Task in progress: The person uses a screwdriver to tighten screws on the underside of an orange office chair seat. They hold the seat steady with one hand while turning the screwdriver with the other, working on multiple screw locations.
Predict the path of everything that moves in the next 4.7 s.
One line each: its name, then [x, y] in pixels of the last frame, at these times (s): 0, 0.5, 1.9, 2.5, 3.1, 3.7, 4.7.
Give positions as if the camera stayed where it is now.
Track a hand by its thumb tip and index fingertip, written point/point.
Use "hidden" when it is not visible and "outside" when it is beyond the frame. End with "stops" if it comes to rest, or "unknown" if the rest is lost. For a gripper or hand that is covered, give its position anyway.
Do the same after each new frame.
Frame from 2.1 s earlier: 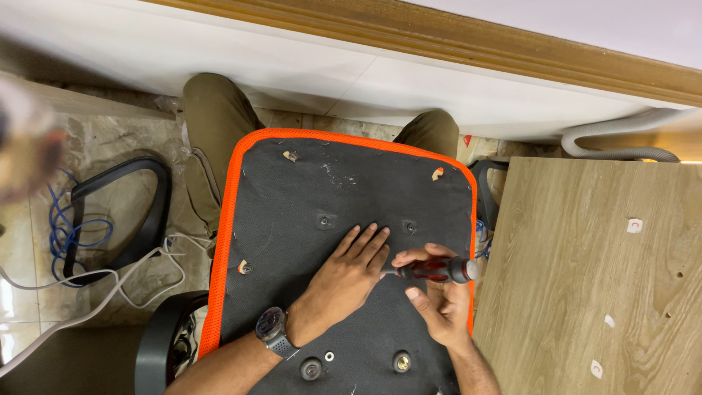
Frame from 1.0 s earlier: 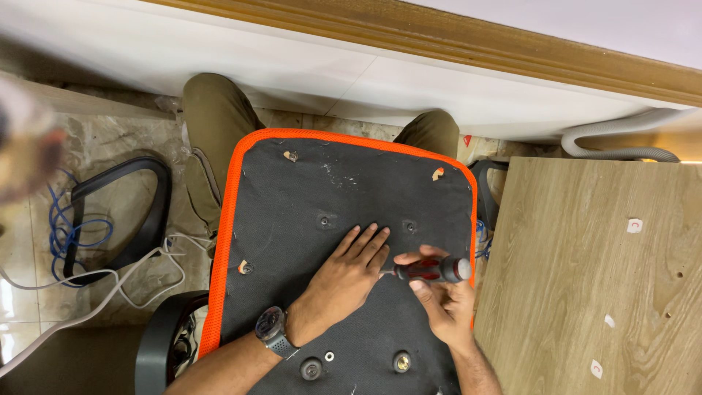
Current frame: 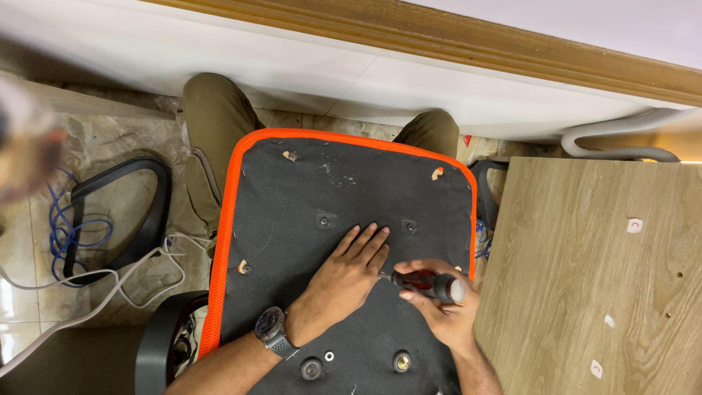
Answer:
red and black screwdriver: [424, 283] [427, 285] [432, 272] [429, 279] [427, 289] [443, 282] [442, 277]
right hand: [400, 290]/[412, 261] [407, 296]/[416, 262] [417, 292]/[430, 251] [410, 287]/[424, 258] [403, 297]/[422, 270] [412, 287]/[435, 261] [412, 291]/[435, 260]

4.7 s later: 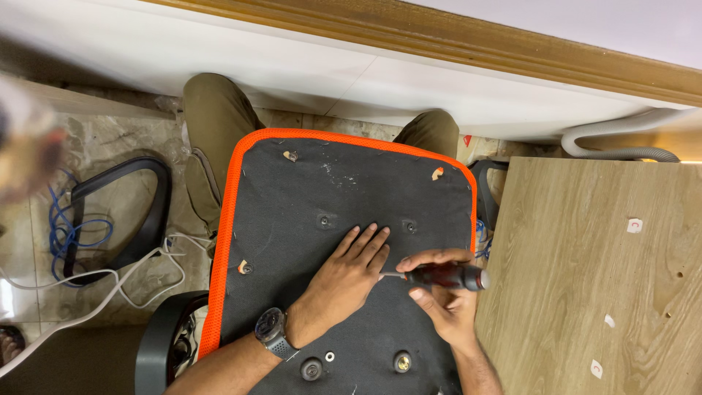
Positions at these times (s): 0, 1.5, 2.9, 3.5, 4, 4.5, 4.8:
left hand: [381, 275]/[383, 249] [376, 276]/[382, 250] [372, 269]/[381, 249] stops
right hand: [412, 290]/[435, 260] [421, 285]/[430, 264] [418, 281]/[442, 248] [416, 293]/[435, 258] [417, 287]/[439, 254] [413, 287]/[431, 256] [412, 283]/[437, 255]

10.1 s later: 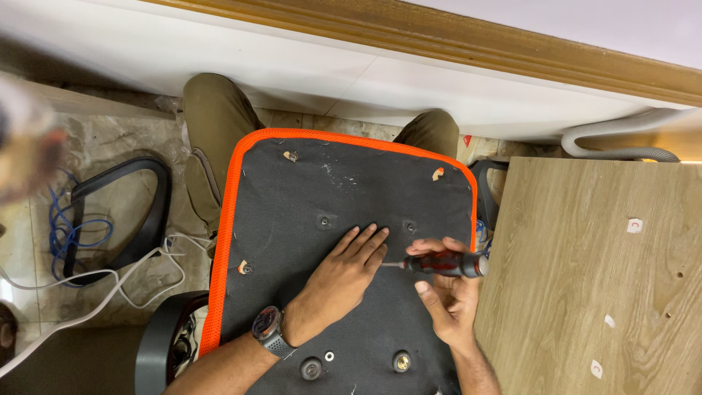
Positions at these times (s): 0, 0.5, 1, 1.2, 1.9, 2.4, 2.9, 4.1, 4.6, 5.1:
red and black screwdriver: [441, 264] [439, 264] [437, 272] [441, 278] [442, 283] [441, 288] [440, 286] [433, 274] [437, 288] [440, 282]
left hand: [366, 271]/[381, 247] [364, 270]/[381, 247] [366, 268]/[381, 246] [367, 268]/[382, 246] [380, 273]/[374, 264] [369, 273]/[378, 266] [369, 268]/[372, 269] [377, 266]/[380, 243] stops
right hand: [418, 285]/[445, 248] [420, 283]/[441, 250] [414, 284]/[432, 254] [410, 277]/[432, 253] [408, 281]/[431, 267] [414, 287]/[432, 273] [412, 286]/[429, 274] [409, 282]/[426, 254] [404, 288]/[437, 261] [404, 294]/[433, 262]

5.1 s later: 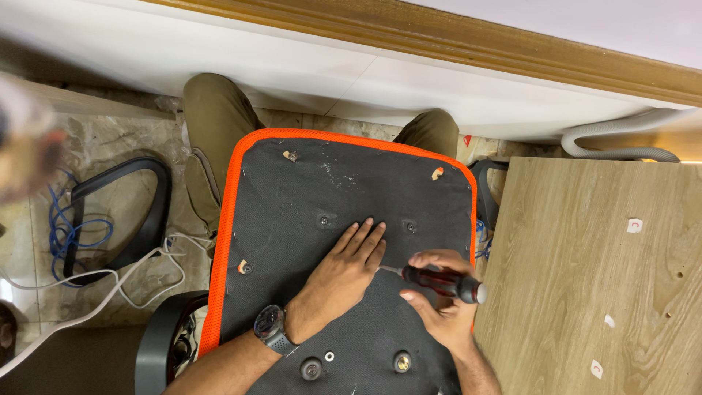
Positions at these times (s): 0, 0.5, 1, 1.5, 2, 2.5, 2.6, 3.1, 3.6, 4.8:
right hand: [404, 294]/[433, 262] [416, 285]/[439, 257] [416, 280]/[442, 250] [407, 288]/[425, 260] [416, 283]/[435, 256] [403, 288]/[422, 261] [400, 291]/[424, 264] [401, 290]/[430, 258] [406, 290]/[430, 261] [407, 283]/[429, 259]

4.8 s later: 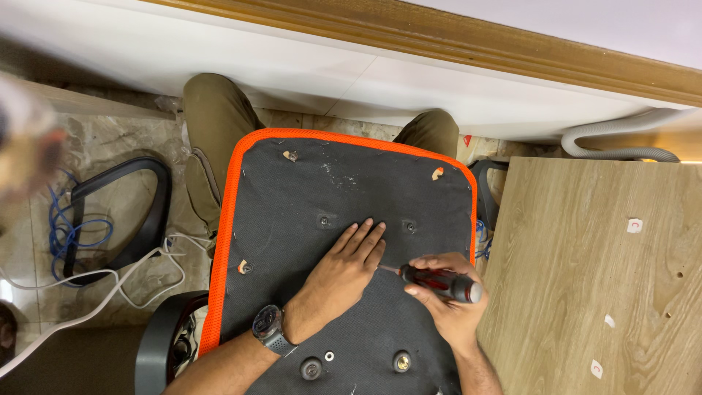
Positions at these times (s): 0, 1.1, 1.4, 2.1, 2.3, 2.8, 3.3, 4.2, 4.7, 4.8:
red and black screwdriver: [437, 281] [441, 270] [438, 290] [436, 270] [443, 284] [441, 280] [441, 279] [436, 280] [448, 274] [447, 269]
right hand: [407, 283]/[429, 259] [414, 287]/[439, 255] [403, 289]/[431, 263] [415, 281]/[436, 251] [407, 281]/[436, 254] [402, 285]/[429, 256] [403, 285]/[431, 254] [403, 280]/[427, 257] [413, 274]/[442, 256] [417, 274]/[443, 251]

